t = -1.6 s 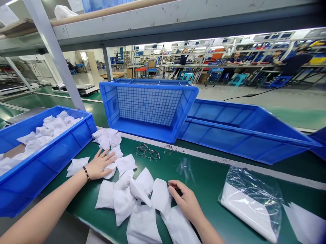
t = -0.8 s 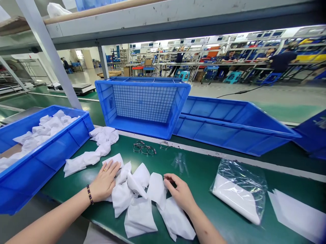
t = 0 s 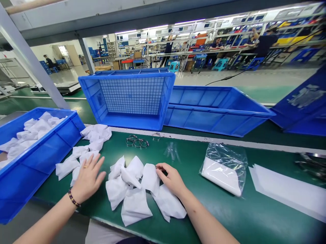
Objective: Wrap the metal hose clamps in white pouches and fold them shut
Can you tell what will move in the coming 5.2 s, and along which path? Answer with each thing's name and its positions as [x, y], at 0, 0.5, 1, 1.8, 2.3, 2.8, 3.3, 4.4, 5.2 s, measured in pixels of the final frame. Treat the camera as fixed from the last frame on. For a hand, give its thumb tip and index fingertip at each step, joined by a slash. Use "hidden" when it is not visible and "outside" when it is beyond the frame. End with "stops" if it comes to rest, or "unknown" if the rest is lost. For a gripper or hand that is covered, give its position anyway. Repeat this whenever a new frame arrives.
metal hose clamps bunch: [131, 141] [131, 141] [131, 141] [131, 141] [131, 141] [132, 139] [147, 149] [154, 157] [153, 160]
single metal hose clamp: [164, 171] [164, 169] [169, 167] [169, 166] [168, 166] [169, 178] [161, 178] [164, 158] [164, 167]
folded white pouch: [150, 178] [150, 178] [150, 178] [133, 159] [116, 147] stops
folded white pouch: [135, 206] [135, 206] [135, 206] [120, 191] [114, 173] [113, 167] stops
folded white pouch: [132, 171] [132, 171] [135, 163] [111, 157] [100, 156] stops
folded white pouch: [116, 192] [106, 177] [101, 174] [101, 174] [88, 176] [89, 179] [89, 179] hidden hidden
folded white pouch: [117, 168] [105, 156] [103, 157] hidden hidden hidden hidden hidden hidden
left hand: [104, 174]/[105, 159] [105, 170]/[108, 157] [132, 176]/[140, 170] [139, 184]/[140, 168] [125, 157]/[123, 150] [129, 143]/[130, 138] [146, 155]/[146, 157] [155, 164]/[158, 167] [155, 166]/[153, 163]
right hand: [159, 170]/[156, 169] [160, 169]/[157, 168] [165, 164]/[162, 163] [165, 164]/[161, 163] [164, 164]/[161, 163] [164, 181]/[166, 180] [157, 182]/[155, 179] [165, 165]/[164, 170] [168, 162]/[167, 162]

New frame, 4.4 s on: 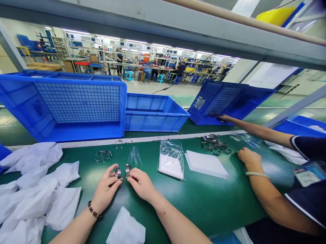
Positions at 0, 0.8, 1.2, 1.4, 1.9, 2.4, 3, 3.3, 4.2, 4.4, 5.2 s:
metal hose clamps bunch: [118, 173] [116, 177] [120, 178] [119, 181] [119, 180] [119, 182] [119, 181] [119, 178] [120, 172] [124, 171] [123, 177]
single metal hose clamp: [128, 171] [129, 181] hidden hidden hidden hidden hidden hidden hidden hidden hidden
left hand: [120, 180]/[123, 182] [120, 183]/[117, 180] [120, 185]/[118, 169] [120, 188]/[122, 173] [121, 189]/[118, 170] [121, 189]/[118, 171] [120, 187]/[120, 169] [122, 185]/[119, 166] [122, 180]/[115, 160] [118, 176]/[113, 160] [113, 172]/[112, 163]
right hand: [129, 179]/[129, 184] [132, 173]/[131, 173] [124, 183]/[122, 188] [123, 187]/[119, 193] [122, 189]/[118, 192] [124, 189]/[119, 190] [122, 188]/[119, 191] [120, 187]/[120, 189] [122, 181]/[120, 180] [124, 180]/[124, 180] [139, 165]/[139, 164]

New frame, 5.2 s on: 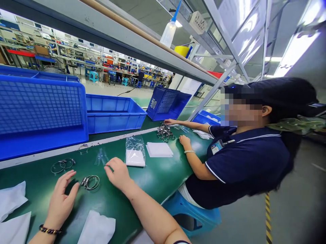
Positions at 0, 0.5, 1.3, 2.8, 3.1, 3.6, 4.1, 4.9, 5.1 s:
metal hose clamps bunch: [90, 182] [90, 182] [90, 182] [89, 188] [94, 183] [92, 178] [85, 192] hidden hidden
white fabric pouch: hidden [161, 149] [155, 151] [62, 215] [72, 206] [74, 207] [74, 214] [68, 226] [66, 229]
left hand: [78, 183]/[76, 173] [78, 183]/[77, 175] [75, 184]/[76, 177] [56, 218]/[54, 222] [69, 211]/[70, 212] [68, 208]/[71, 213] [69, 210]/[71, 216] [72, 198]/[75, 202] [70, 201]/[72, 206]
right hand: [107, 166]/[106, 166] [151, 150]/[153, 148] [160, 144]/[162, 142] [94, 194]/[96, 196] [97, 188]/[97, 192] [96, 182]/[95, 188] [93, 196]/[90, 202] [88, 208]/[81, 212] [87, 208]/[74, 207]

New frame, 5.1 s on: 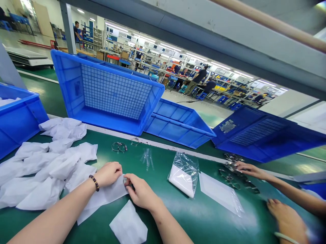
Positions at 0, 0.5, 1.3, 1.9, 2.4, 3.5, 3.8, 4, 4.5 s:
white fabric pouch: [113, 190] [127, 168] [142, 175] [127, 187] [122, 177] [116, 183] [116, 182] [116, 178] [117, 177]
left hand: [120, 172]/[120, 177] [122, 161]/[121, 169] [130, 163]/[129, 172] [124, 161]/[120, 169] [127, 164]/[125, 161] [120, 160]/[122, 156] [119, 161]/[121, 157] [117, 160]/[119, 155] [116, 160]/[118, 155]
right hand: [130, 188]/[123, 180] [141, 187]/[146, 162] [148, 181]/[145, 170] [139, 183]/[130, 173] [133, 169]/[131, 166] [122, 156]/[120, 157] [128, 152]/[127, 155] [144, 150]/[144, 153] [155, 144]/[153, 145]

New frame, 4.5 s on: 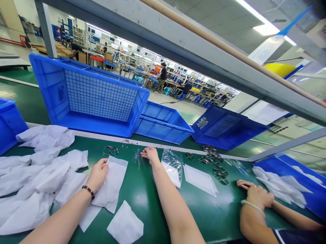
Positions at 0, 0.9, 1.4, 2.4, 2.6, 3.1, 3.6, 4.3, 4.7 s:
white fabric pouch: [112, 182] [111, 183] [112, 179] [116, 176] [115, 179] stops
left hand: [109, 165]/[111, 160] [110, 164]/[108, 165] [112, 170]/[108, 166] [113, 165]/[110, 166] [111, 169]/[111, 169] [103, 177]/[107, 180] [101, 177]/[106, 181] [106, 177]/[107, 181] [105, 182]/[106, 180]
right hand: [145, 145]/[143, 146] [136, 159]/[137, 157] [120, 171]/[125, 172] [124, 165]/[128, 166] [124, 169]/[127, 168] [130, 180]/[125, 182] [129, 182]/[124, 185] [129, 182]/[124, 185] [125, 185]/[124, 186]

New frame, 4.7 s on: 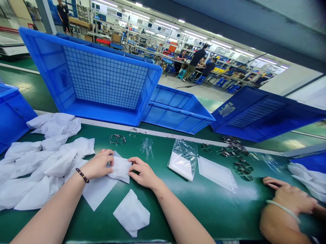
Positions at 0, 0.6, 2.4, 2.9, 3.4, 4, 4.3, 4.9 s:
white fabric pouch: [120, 169] [120, 167] [108, 187] [98, 192] [102, 193] [102, 193] [102, 193] [76, 177]
flat empty white pouch: [98, 190] [98, 190] [103, 148] [109, 157] [124, 174] [128, 175] [133, 163] [141, 156]
folded white pouch: [131, 213] [131, 213] [131, 213] [114, 217] [118, 215] [118, 215] [118, 215] [103, 189]
left hand: [111, 169]/[111, 168] [122, 171]/[111, 168] [91, 138]/[89, 141] [102, 145]/[101, 143] [122, 162]/[118, 161] [124, 162]/[121, 149] [122, 161]/[121, 151] [111, 195]/[113, 175]
right hand: [131, 174]/[130, 174] [123, 173]/[129, 174] [134, 206]/[126, 166] [114, 237]/[104, 200] [131, 164]/[129, 158] [130, 167]/[128, 164] [139, 158]/[138, 154] [142, 160]/[140, 155]

